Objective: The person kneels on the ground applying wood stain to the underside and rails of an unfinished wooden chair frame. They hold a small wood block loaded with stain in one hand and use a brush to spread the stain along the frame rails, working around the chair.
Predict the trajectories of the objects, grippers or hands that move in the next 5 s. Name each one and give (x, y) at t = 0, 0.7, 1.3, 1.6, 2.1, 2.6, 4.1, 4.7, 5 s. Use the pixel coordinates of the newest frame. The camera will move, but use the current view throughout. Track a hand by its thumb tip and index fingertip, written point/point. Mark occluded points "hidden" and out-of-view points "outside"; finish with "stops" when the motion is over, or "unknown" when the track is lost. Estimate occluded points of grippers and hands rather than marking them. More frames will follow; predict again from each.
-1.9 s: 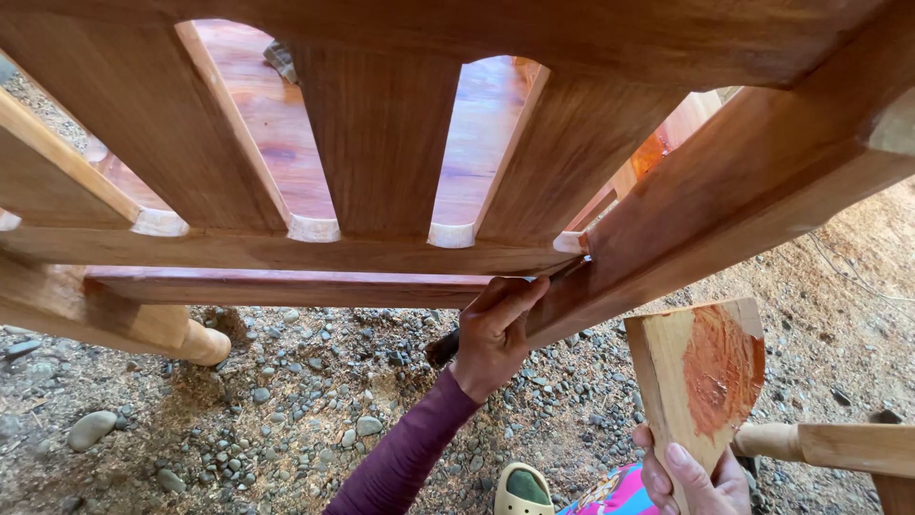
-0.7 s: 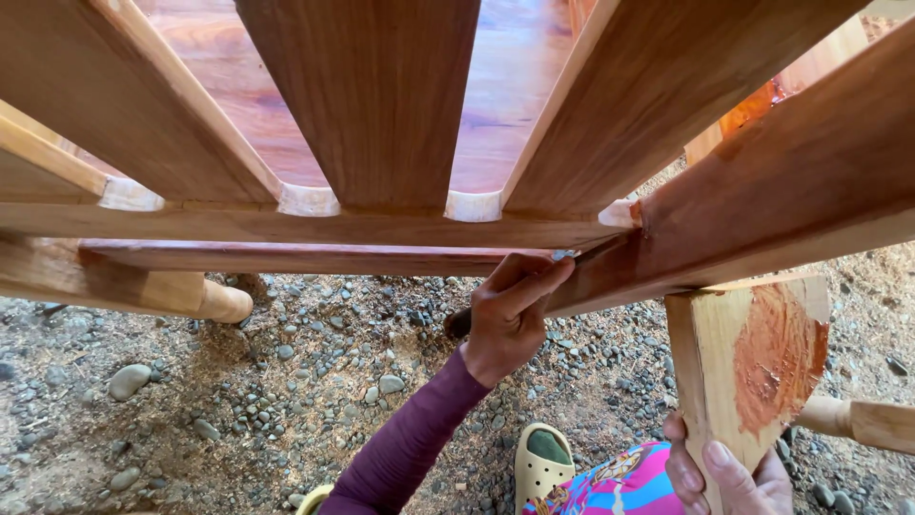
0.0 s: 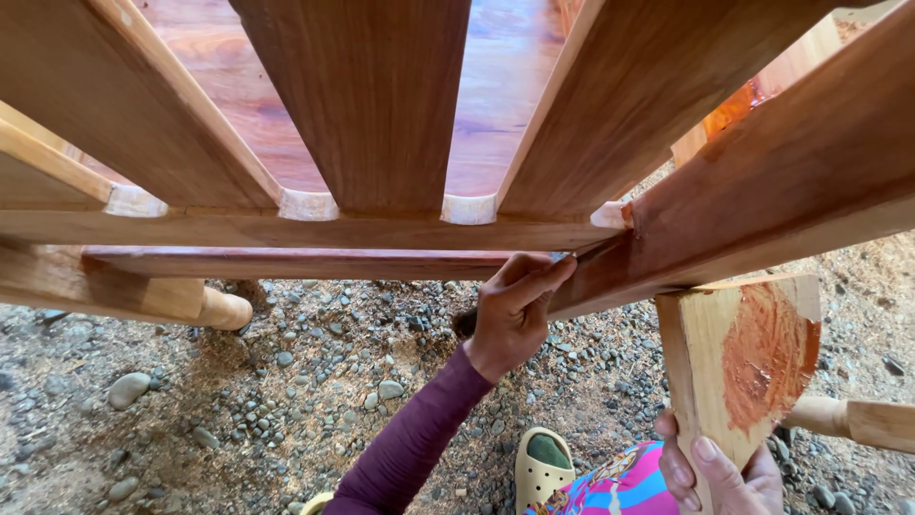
black-handled metal applicator tool: (529, 288) (526, 293) (542, 281) (546, 280) (522, 294) (542, 287) (543, 286) (488, 287) (490, 284)
left hand: (558, 280)/(574, 263) (547, 293)/(567, 270) (561, 282)/(579, 259) (565, 281)/(583, 259) (551, 289)/(569, 267) (559, 299)/(571, 276) (564, 290)/(578, 262) (515, 293)/(546, 251) (525, 297)/(556, 246)

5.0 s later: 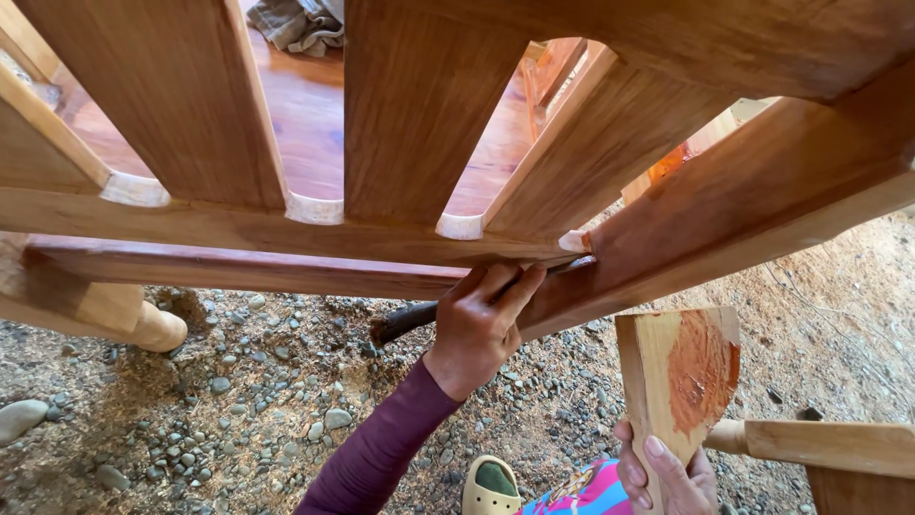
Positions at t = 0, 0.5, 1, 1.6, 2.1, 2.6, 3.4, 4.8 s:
black-handled metal applicator tool: (479, 298) (465, 290) (434, 315) (432, 351) (421, 356) (450, 298) (489, 301) (467, 327)
wood block with orange-red stain: (678, 383) (676, 376) (683, 389) (695, 387) (693, 387) (668, 366) (658, 367) (653, 354)
left hand: (508, 312)/(540, 265) (499, 308)/(531, 261) (475, 318)/(500, 282) (476, 344)/(489, 318) (468, 354)/(486, 319) (553, 265)/(559, 210) (583, 272)/(567, 261) (574, 301)/(581, 252)
right hand: (655, 442)/(640, 411) (652, 432)/(641, 395) (658, 448)/(644, 409) (663, 452)/(650, 413) (656, 458)/(633, 435) (620, 429)/(616, 406) (616, 417)/(633, 375) (606, 405)/(614, 377)

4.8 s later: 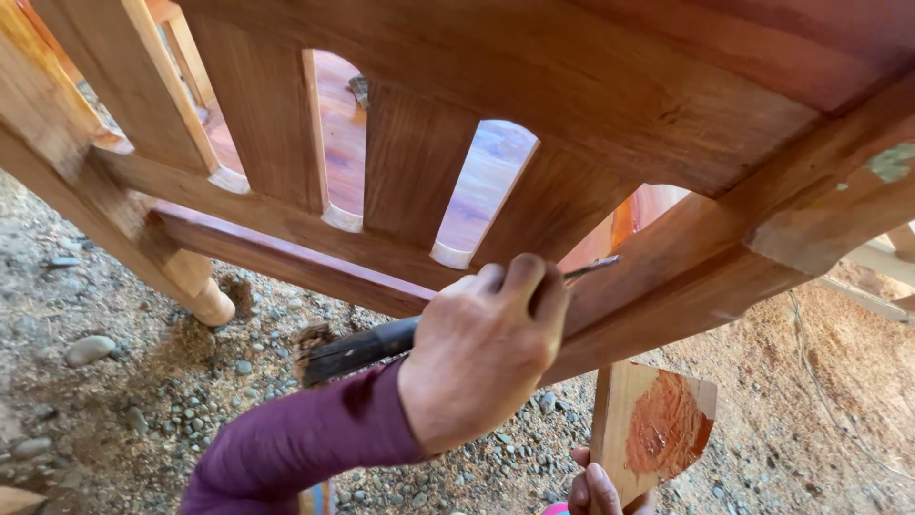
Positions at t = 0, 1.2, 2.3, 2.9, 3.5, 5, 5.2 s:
black-handled metal applicator tool: (443, 323) (289, 328) (258, 342) (233, 331) (287, 349) (324, 396) (323, 372)
wood block with orange-red stain: (650, 431) hidden hidden (411, 407) (412, 411) (416, 412) (414, 418)
left hand: (533, 321)/(542, 281) (318, 363)/(377, 326) (262, 401)/(318, 366) (285, 360)/(309, 328) (341, 356)/(340, 350) (373, 410)/(367, 407) (375, 389)/(362, 398)

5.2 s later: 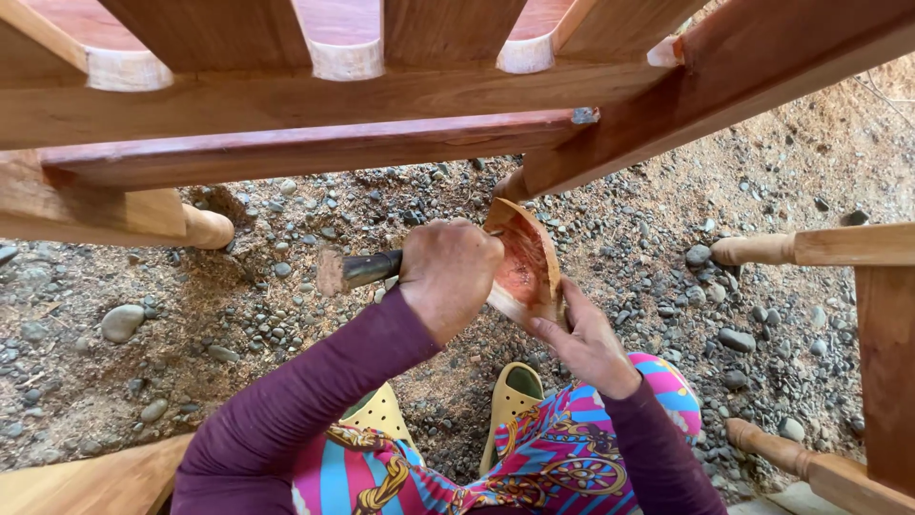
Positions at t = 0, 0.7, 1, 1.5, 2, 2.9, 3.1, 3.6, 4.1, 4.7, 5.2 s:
black-handled metal applicator tool: (409, 262) (440, 290) (420, 263) (440, 283) (477, 241) (517, 174) (518, 171) (522, 170) (515, 182) (471, 190) (463, 180)
wood block with orange-red stain: (520, 267) (516, 259) (516, 267) (519, 254) (577, 266) (599, 262) (598, 262) (593, 264) (579, 273) (578, 276) (570, 273)
left hand: (474, 257)/(466, 271) (495, 291)/(486, 292) (479, 263)/(470, 267) (503, 283)/(500, 277) (500, 234)/(508, 218) (528, 176)/(544, 151) (533, 170)/(546, 147) (530, 169)/(546, 152) (525, 187)/(540, 163) (514, 181)/(532, 153) (525, 171)/(536, 144)
right hand: (532, 319)/(541, 277) (530, 316)/(546, 278) (532, 317)/(547, 279) (537, 313)/(544, 278) (599, 323)/(594, 284) (619, 316)/(620, 278) (620, 317)/(618, 280) (614, 318)/(611, 283) (599, 327)/(600, 288) (599, 332)/(599, 287) (592, 330)/(592, 290)

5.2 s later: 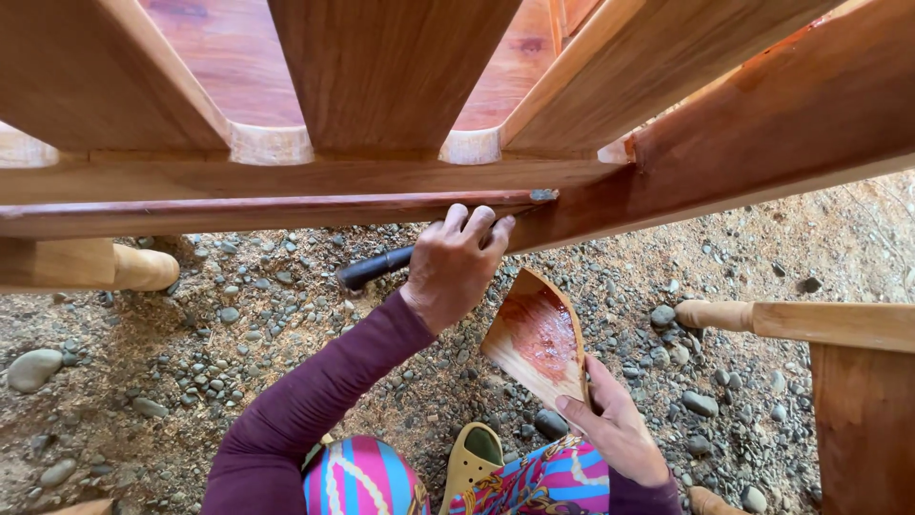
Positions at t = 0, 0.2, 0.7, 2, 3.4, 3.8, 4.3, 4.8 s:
black-handled metal applicator tool: (433, 248) (436, 241) (427, 231) (408, 303) (437, 242) (439, 237) (433, 232) (427, 249)
wood block with orange-red stain: (538, 338) (535, 334) (522, 327) (500, 322) (499, 324) (501, 324) (493, 324) (490, 326)
left hand: (495, 242)/(507, 217) (504, 238)/(507, 214) (479, 238)/(470, 240) (461, 307)/(453, 315) (485, 239)/(500, 210) (488, 236)/(505, 208) (488, 232)/(490, 216) (480, 251)/(497, 218)
right hand: (557, 399)/(559, 355) (555, 396)/(556, 353) (545, 386)/(546, 341) (513, 376)/(516, 339) (516, 379)/(524, 347) (517, 382)/(526, 338) (511, 378)/(517, 337) (510, 379)/(516, 336)

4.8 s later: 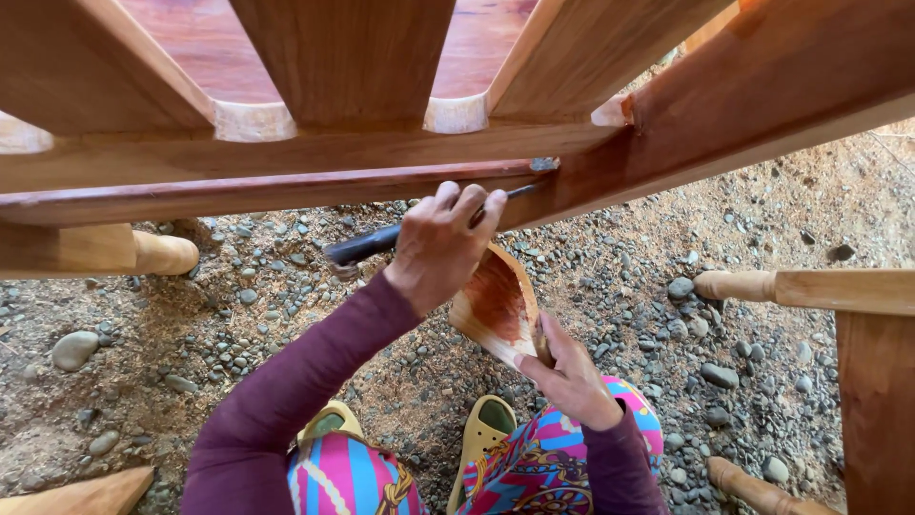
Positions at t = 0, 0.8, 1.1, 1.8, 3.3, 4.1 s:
black-handled metal applicator tool: (426, 227) (414, 288) (419, 296) (423, 239) (443, 202) (446, 224)
wood block with orange-red stain: (496, 305) (509, 296) stops
left hand: (481, 227)/(496, 193) (461, 283)/(454, 283) (469, 296)/(464, 291) (471, 241)/(492, 217) (512, 199)/(509, 183) (519, 203)/(500, 211)
right hand: (517, 358)/(524, 315) (523, 349)/(535, 311) (523, 344)/(538, 304) (531, 349)/(545, 304) (528, 354)/(541, 299) (526, 350)/(540, 297)

